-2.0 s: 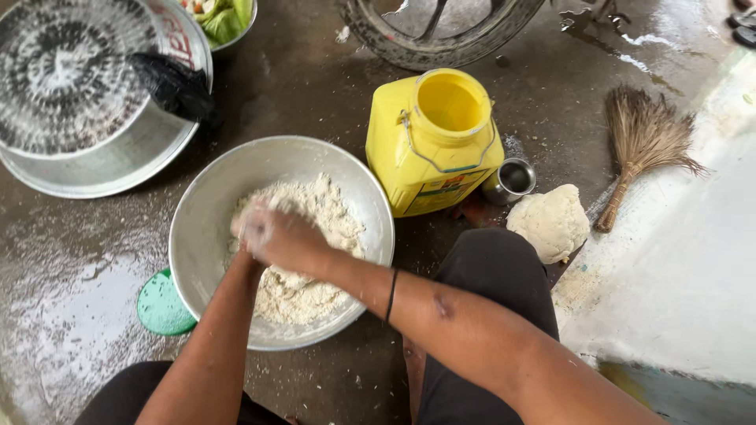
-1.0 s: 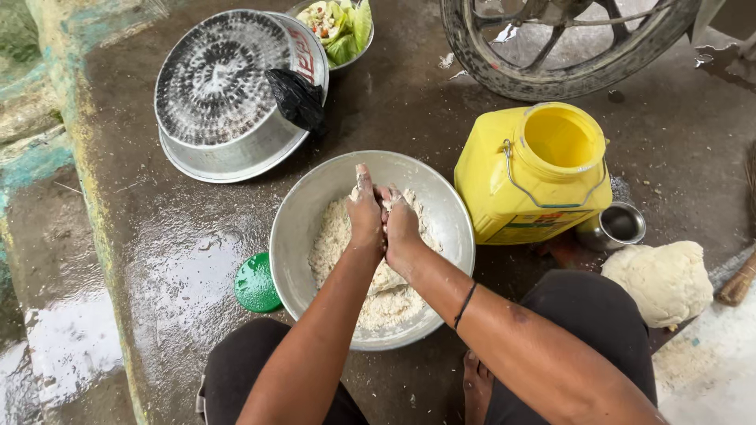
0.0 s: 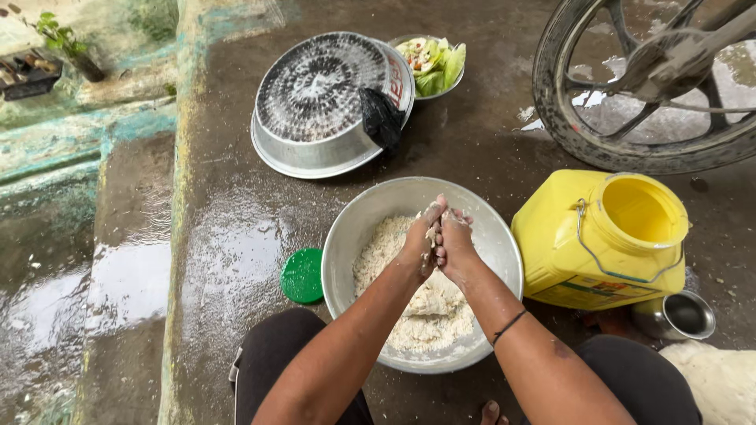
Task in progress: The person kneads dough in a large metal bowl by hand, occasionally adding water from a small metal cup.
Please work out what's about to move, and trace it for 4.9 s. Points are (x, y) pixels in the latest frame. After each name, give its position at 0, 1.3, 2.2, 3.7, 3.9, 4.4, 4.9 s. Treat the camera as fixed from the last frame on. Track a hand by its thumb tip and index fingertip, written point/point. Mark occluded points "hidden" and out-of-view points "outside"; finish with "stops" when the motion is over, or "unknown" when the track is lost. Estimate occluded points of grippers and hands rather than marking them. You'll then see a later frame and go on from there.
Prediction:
left hand: (437, 202)/(451, 218) (429, 211)/(424, 233) (433, 229)/(432, 240) (435, 242)/(434, 249) (434, 247)/(428, 246) (425, 212)/(435, 221) (433, 207)/(427, 223)
right hand: (443, 206)/(440, 225) (477, 187)/(440, 199) (445, 211)/(431, 219) (414, 235)/(431, 216) (418, 230)/(428, 213) (450, 219)/(441, 215) (426, 242)/(422, 230)

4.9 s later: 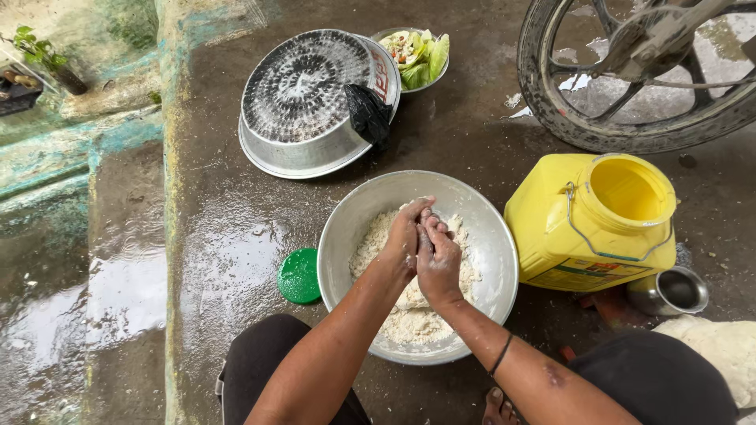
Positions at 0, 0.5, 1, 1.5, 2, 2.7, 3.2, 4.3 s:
left hand: (429, 198)/(423, 215) (422, 213)/(432, 228) (430, 198)/(433, 230) (451, 212)/(444, 230) (435, 188)/(427, 194) (434, 194)/(438, 198) (433, 185)/(425, 184) (449, 206)/(445, 187)
right hand: (424, 234)/(419, 223) (419, 266)/(413, 235) (417, 250)/(420, 237) (426, 227)/(421, 223) (446, 207)/(421, 209) (457, 191)/(437, 202) (435, 213)/(429, 223) (453, 203)/(444, 210)

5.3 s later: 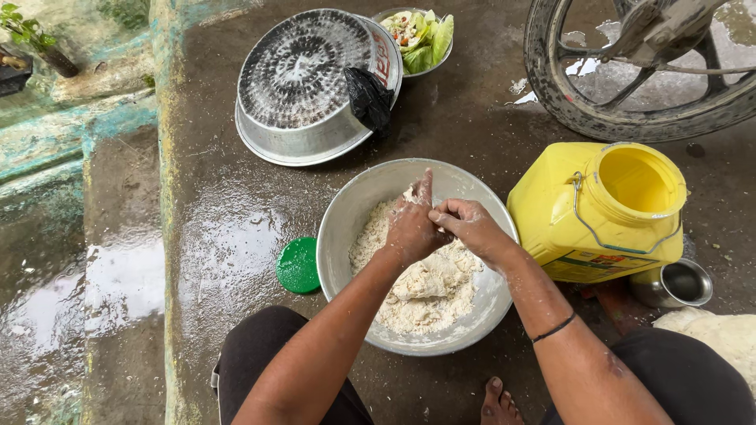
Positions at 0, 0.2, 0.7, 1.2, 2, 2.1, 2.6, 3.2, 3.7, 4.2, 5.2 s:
small steel cup: (673, 283) (673, 283) (673, 283) (673, 283) (673, 283) (673, 283) (673, 283) (673, 283) (663, 297) (515, 298) (651, 311)
left hand: (459, 238)/(422, 168) (445, 243)/(431, 179) (433, 240)/(453, 220) (417, 205)/(420, 203) (433, 196)/(451, 207) (431, 201)/(444, 205) (437, 206)/(434, 205) (418, 252)/(414, 242) (426, 259)/(421, 255) (447, 262)/(454, 269) (388, 174)/(390, 181)
right hand: (436, 213)/(432, 221) (449, 197)/(449, 212) (438, 212)/(437, 203) (445, 217)/(439, 210) (491, 162)/(439, 170) (492, 162)/(441, 170) (481, 181)/(450, 179) (573, 286)/(572, 276) (637, 303)/(651, 310) (528, 329)/(532, 323) (658, 327)/(663, 339)

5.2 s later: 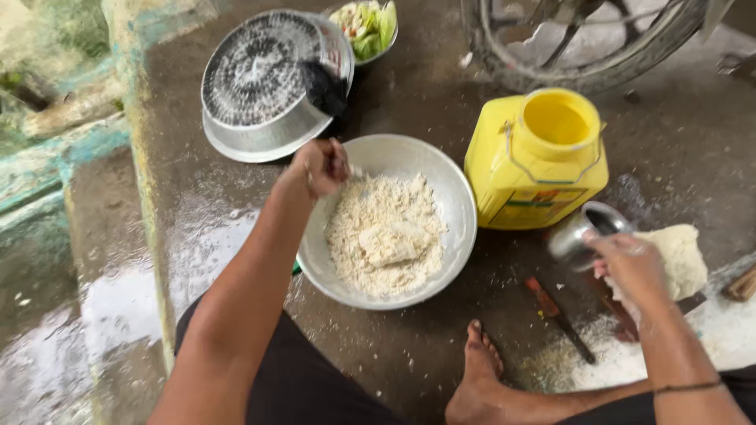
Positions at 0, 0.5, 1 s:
small steel cup: (587, 235) (596, 234) (604, 208)
left hand: (333, 147)/(334, 152) (433, 169)/(443, 154) (376, 131)/(372, 121)
right hand: (587, 244)/(595, 255) (596, 234)/(599, 246) (592, 216)/(595, 223)

